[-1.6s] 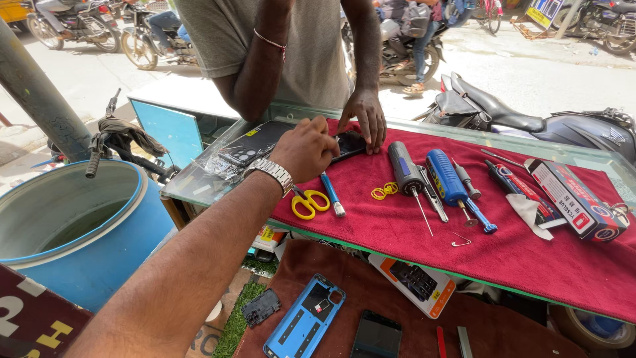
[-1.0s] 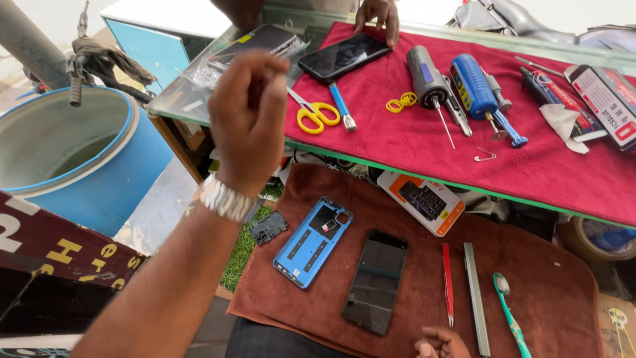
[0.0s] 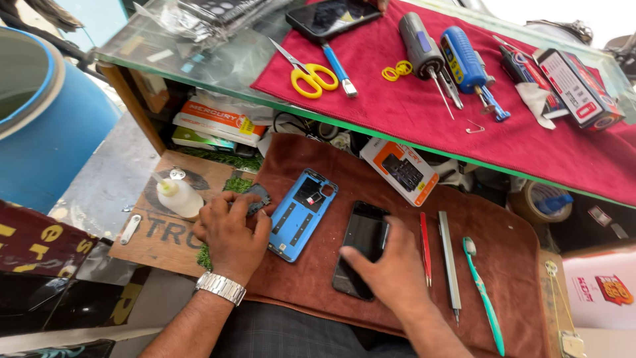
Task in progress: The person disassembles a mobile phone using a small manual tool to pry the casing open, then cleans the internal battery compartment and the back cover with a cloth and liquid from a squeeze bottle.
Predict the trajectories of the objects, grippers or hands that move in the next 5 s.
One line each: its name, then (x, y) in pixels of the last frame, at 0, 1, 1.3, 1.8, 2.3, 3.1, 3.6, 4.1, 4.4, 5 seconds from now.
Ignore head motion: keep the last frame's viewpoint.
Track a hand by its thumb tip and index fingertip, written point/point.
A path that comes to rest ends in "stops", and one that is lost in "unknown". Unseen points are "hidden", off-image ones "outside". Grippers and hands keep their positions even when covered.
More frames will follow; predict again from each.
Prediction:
black smartphone body: (362, 249) (370, 273) (374, 277) (378, 280) (375, 278) (370, 277) (372, 287) (346, 283) (352, 266) (356, 258)
black plastic motherboard cover: (255, 198) (255, 197) (346, 242) (367, 244) (355, 243) (351, 243) (357, 253) (378, 261) (385, 259) (386, 256)
gray pen-shaped electric screwdriver: (449, 263) (449, 263) (449, 263) (449, 263) (449, 263) (449, 263) (449, 263) (449, 263) (452, 250) (461, 249)
left hand: (264, 216)/(259, 201) (253, 200)/(252, 196) (337, 234)/(339, 223) (337, 256)/(336, 235) (340, 257)/(337, 240) (343, 257)/(334, 237) (351, 261)/(347, 248) (377, 252)/(372, 251) (388, 250)/(388, 237) (380, 285)/(377, 253)
right hand: (350, 252)/(389, 219) (385, 270)/(387, 244) (386, 259)/(380, 238) (381, 242)/(377, 227) (361, 236)/(364, 225) (359, 237)/(364, 229) (371, 249)/(365, 233) (428, 263)/(432, 257) (438, 271)/(455, 263) (452, 252)/(444, 248)

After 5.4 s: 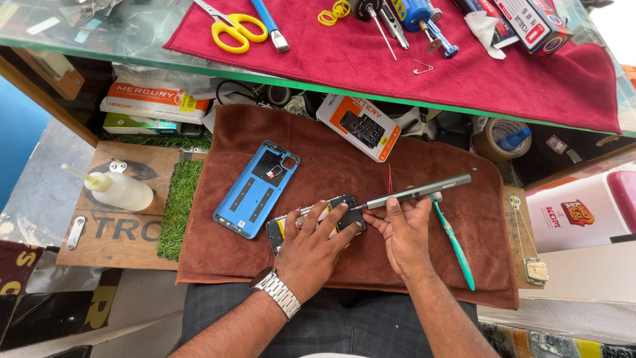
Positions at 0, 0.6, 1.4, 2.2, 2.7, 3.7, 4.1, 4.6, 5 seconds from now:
gray pen-shaped electric screwdriver: (414, 192) (408, 188) (381, 186) (379, 193) (402, 191) (398, 181) (396, 182) (368, 182) (359, 178)
left hand: (345, 245)/(355, 226) (344, 243)/(354, 228) (339, 243)/(344, 226) (275, 180)/(269, 179) (335, 217)/(332, 211) (328, 208)/(323, 203) (329, 206)/(326, 205) (328, 217)/(329, 203) (324, 216)/(321, 203)
right hand: (392, 198)/(404, 186) (374, 204)/(390, 186) (358, 204)/(366, 188) (352, 208)/(358, 197) (366, 204)/(374, 195) (368, 192)/(376, 179) (359, 195)/(368, 181) (343, 198)/(347, 189) (338, 198)/(342, 186)

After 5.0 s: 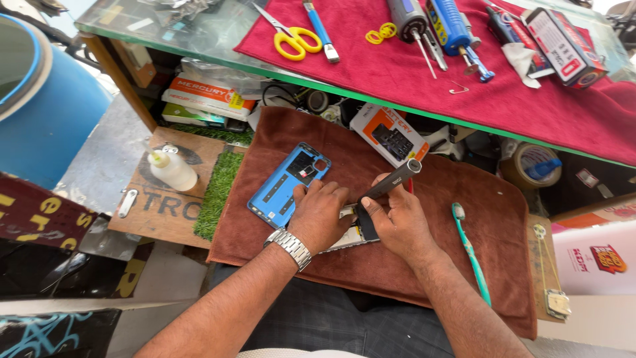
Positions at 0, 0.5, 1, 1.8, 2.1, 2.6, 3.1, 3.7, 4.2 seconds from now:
black plastic motherboard cover: (368, 223) (366, 222) (366, 222) (371, 219) (372, 218) (366, 211) (370, 209) (370, 221) (370, 221)
gray pen-shaped electric screwdriver: (390, 181) (387, 170) (381, 175) (445, 229) (441, 222) (447, 219) (431, 233) (436, 216) (431, 222)
left hand: (349, 218)/(347, 206) (265, 191)/(264, 188) (290, 190)/(283, 187) (374, 243)/(368, 239) (375, 240)/(370, 236) (381, 244)/(379, 235) (381, 241)/(383, 233) (297, 192)/(297, 188) (318, 188)/(315, 187)
right hand: (365, 202)/(370, 191) (364, 194)/(370, 183) (361, 199)/(366, 191) (415, 235)/(419, 226) (407, 233)/(415, 221) (411, 232)/(421, 220) (400, 242)/(402, 230) (399, 231)/(409, 220) (397, 233)/(406, 226)

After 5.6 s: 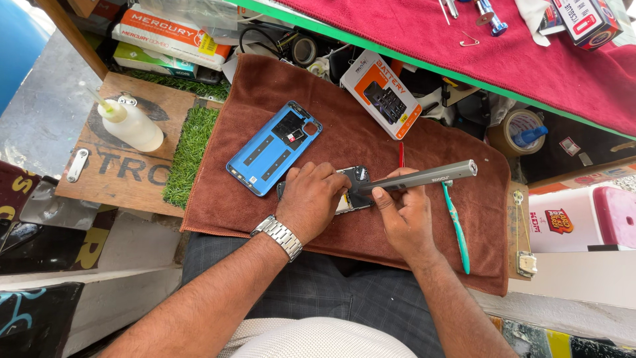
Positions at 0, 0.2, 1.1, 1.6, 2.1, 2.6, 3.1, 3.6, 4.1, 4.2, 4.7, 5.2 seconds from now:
gray pen-shaped electric screwdriver: (417, 178) (415, 178) (382, 171) (394, 216) (388, 171) (391, 177) (388, 178) (421, 174) (418, 177) (418, 178) (422, 155) (421, 145)
left hand: (341, 190)/(346, 189) (340, 190)/(346, 189) (341, 191)/(345, 188) (342, 191)/(345, 189) (341, 192)/(344, 188) (341, 192)/(343, 189) (342, 193)/(343, 189) (347, 198)/(344, 193) (345, 201)/(343, 196) (345, 200)/(343, 195) (361, 175)/(363, 170) (358, 173)/(366, 167)
right hand: (377, 191)/(387, 180) (374, 193)/(382, 181) (358, 189)/(362, 178) (361, 206)/(370, 198) (360, 190)/(366, 182) (361, 192)/(365, 184) (360, 192)/(363, 184) (376, 189)/(385, 178) (381, 189)/(389, 178) (380, 190)/(389, 178) (386, 169)/(397, 156) (387, 164)/(396, 150)

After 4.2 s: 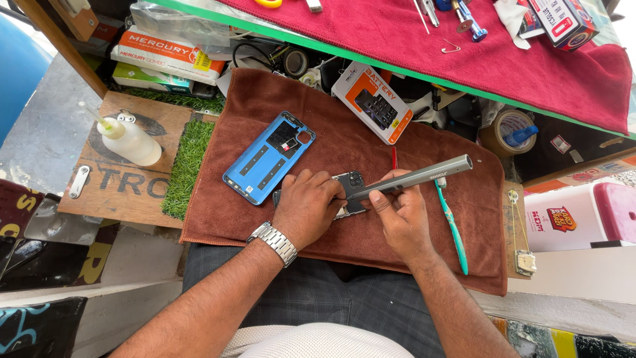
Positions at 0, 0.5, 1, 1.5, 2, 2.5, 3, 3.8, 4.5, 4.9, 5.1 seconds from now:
black plastic motherboard cover: (354, 190) (358, 198) (358, 195) (359, 194) (358, 195) (358, 192) (357, 193) (359, 192) (364, 200) (363, 183) (362, 187)
gray pen-shaped electric screwdriver: (409, 179) (415, 157) (414, 147) (410, 149) (436, 167) (430, 159) (444, 168) (459, 190) (434, 178) (429, 182) (429, 182)
left hand: (340, 204)/(339, 199) (355, 179)/(358, 174) (352, 177)/(359, 171) (352, 181)/(359, 171) (358, 171)/(360, 171) (354, 188)/(361, 165) (352, 165)/(355, 168) (357, 156)/(348, 161) (371, 193)/(368, 190) (373, 207)/(363, 202) (372, 224)/(354, 213)
right hand: (373, 193)/(382, 181) (378, 172)/(388, 159) (379, 167)/(387, 153) (379, 166)/(385, 156) (390, 165)/(402, 161) (385, 169)/(399, 158) (404, 169)/(415, 165) (427, 187)/(427, 189) (403, 200)/(419, 187) (372, 200)/(368, 205) (371, 213)/(369, 218)

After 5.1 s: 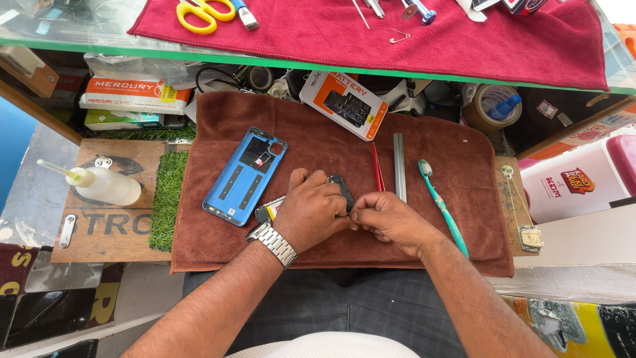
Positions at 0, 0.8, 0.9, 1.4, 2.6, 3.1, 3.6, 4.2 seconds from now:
gray pen-shaped electric screwdriver: (399, 170) (399, 170) (399, 170) (399, 170) (424, 142) (411, 140) (397, 140) (406, 138)
left hand: (356, 226)/(337, 218) (342, 231)/(319, 187) (342, 231)/(319, 187) (343, 231)/(321, 185) (344, 231)/(323, 187) stops
right hand: (356, 214)/(355, 219) (341, 178)/(342, 180) (342, 178)/(342, 180) (342, 175)/(343, 178) (384, 161)/(392, 151) (371, 165)/(377, 148) (357, 168)/(361, 150) (359, 163)/(364, 146)

